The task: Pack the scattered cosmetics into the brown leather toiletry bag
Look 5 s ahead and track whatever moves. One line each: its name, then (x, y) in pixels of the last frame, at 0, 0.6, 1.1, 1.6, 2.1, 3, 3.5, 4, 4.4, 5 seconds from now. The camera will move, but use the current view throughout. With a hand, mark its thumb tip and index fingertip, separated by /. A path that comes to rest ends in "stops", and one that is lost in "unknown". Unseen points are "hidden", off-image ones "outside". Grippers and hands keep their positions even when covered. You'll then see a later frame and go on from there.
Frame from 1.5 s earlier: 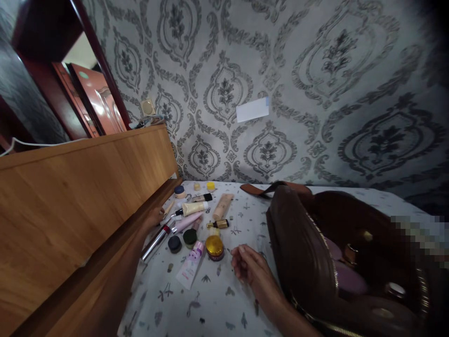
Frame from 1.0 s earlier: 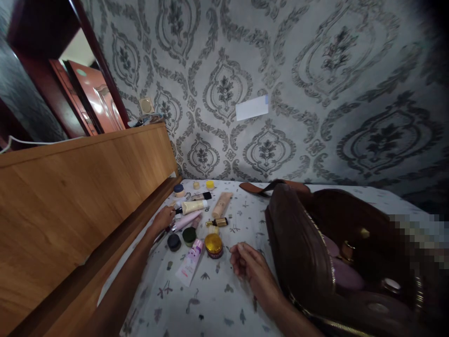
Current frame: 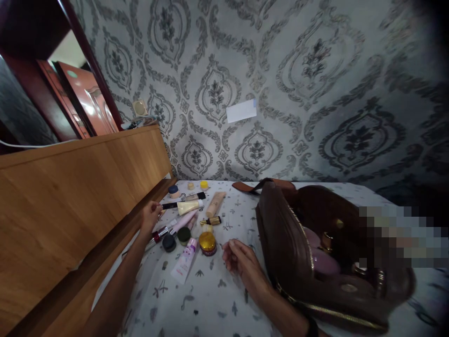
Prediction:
black cosmetic tube: (168, 206) (207, 231) (211, 238) (210, 237) (211, 269) (212, 274) (212, 272) (212, 272) (213, 278) (211, 278)
left hand: (164, 202)/(161, 206) (189, 225)/(187, 223) (190, 234)/(191, 230) (191, 233)/(189, 235) (196, 243)/(195, 248) (194, 220)/(190, 224) (197, 220)/(198, 220) (204, 225)/(207, 225) (199, 225)/(198, 224) (164, 211)/(161, 209)
right hand: (229, 239)/(223, 249) (229, 240)/(227, 251) (226, 240)/(225, 252) (226, 241)/(226, 246) (213, 257)/(214, 261) (212, 276)/(206, 272) (211, 275)/(206, 272) stops

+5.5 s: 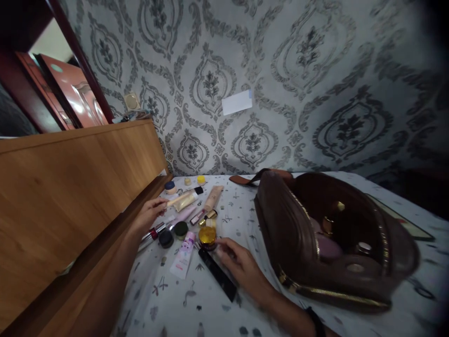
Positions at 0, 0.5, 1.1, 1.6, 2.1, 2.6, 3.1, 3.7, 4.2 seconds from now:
slim beige tube with silver cap: (175, 200) (210, 234) (236, 195) (378, 193) (391, 204) (362, 207) (364, 210) hidden hidden
left hand: (169, 203)/(169, 203) (199, 221)/(197, 216) (220, 180)/(214, 177) (335, 170)/(327, 163) (369, 186)/(369, 188) (361, 209)/(361, 204) (355, 218)/(359, 213) (359, 222)/(364, 216) (348, 213)/(359, 215)
right hand: (217, 249)/(212, 245) (221, 243)/(217, 245) (234, 236)/(227, 240) (235, 236)/(226, 243) (230, 239)/(228, 246) (230, 238)/(233, 246) (226, 238)/(226, 247) (228, 239)/(232, 251) (226, 238)/(226, 249)

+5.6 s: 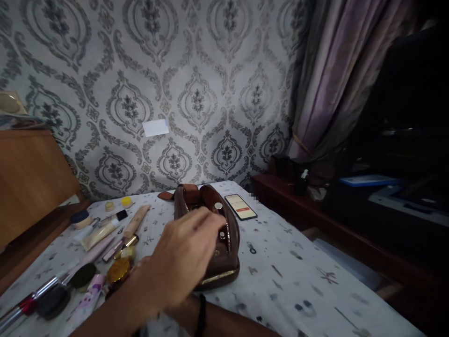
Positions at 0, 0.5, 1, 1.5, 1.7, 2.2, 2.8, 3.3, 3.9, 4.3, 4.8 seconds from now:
black cosmetic tube: (126, 317) (126, 317) (126, 317) (122, 316) (124, 316) (120, 272) (155, 197) (192, 187) (202, 190) (198, 191) (193, 188)
left hand: (212, 229)/(229, 228) (217, 334)/(235, 301) (106, 290)/(128, 280) (102, 306)/(127, 302) (106, 307)/(130, 301) (105, 293)/(122, 262) (152, 205)/(158, 200) (192, 190)/(198, 188) (199, 193)/(205, 194) (196, 194)/(203, 193) (192, 189)/(198, 188)

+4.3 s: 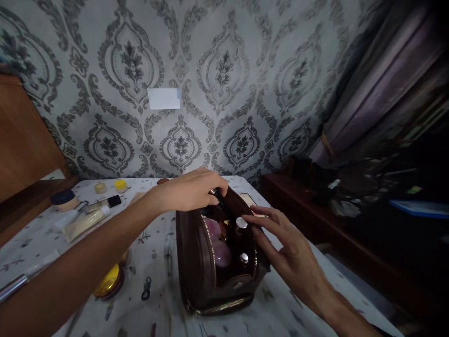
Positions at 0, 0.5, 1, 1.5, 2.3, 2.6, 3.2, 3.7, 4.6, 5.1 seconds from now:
black cosmetic tube: (220, 197) (212, 191) (222, 200) (219, 192) hidden hidden hidden hidden (220, 199) (222, 202)
left hand: (215, 200)/(222, 198) (209, 192)/(216, 191) (216, 196)/(225, 200) (215, 195)/(220, 186) (211, 214)/(222, 223) (211, 215)/(220, 222) (205, 210)/(215, 221) (206, 201)/(207, 204) (216, 192)/(216, 195) (219, 197)/(220, 201)
right hand: (255, 228)/(241, 217) (246, 213)/(238, 213) (233, 207)/(232, 214) (223, 199)/(214, 181) (227, 189)/(219, 178) (225, 194)/(214, 183) (217, 201)/(204, 196) (218, 202)/(210, 201) (234, 223)/(230, 217) (234, 218)/(229, 212)

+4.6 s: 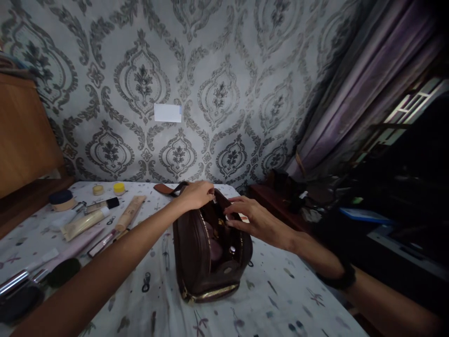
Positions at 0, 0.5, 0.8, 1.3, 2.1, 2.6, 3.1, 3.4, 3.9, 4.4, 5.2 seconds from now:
left hand: (212, 196)/(212, 198) (214, 200)/(215, 204) (215, 200)/(215, 202) (214, 199)/(218, 199) (211, 194)/(213, 196) (183, 213)/(191, 212) (130, 260)/(140, 259) (78, 239)/(91, 236) outside outside outside
right hand: (227, 221)/(223, 217) (226, 217)/(223, 212) (227, 217)/(227, 219) (231, 222)/(227, 219) (233, 224)/(227, 220) (244, 233)/(235, 228) outside (125, 296)/(121, 299) (124, 295)/(121, 304) stops

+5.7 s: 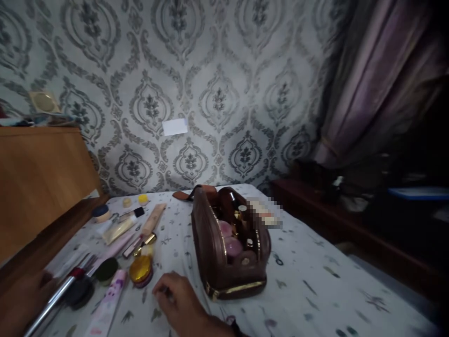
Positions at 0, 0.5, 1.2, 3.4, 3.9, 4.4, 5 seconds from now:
slim white tube with dark cap: hidden (83, 237) (147, 257) hidden (236, 218) (243, 217) (245, 222)
right hand: (162, 297)/(153, 296) (161, 292)/(153, 292) (159, 270)/(159, 274) (170, 260)/(169, 261) (170, 262)/(166, 265) (170, 263)/(166, 264) (168, 266)/(165, 264)

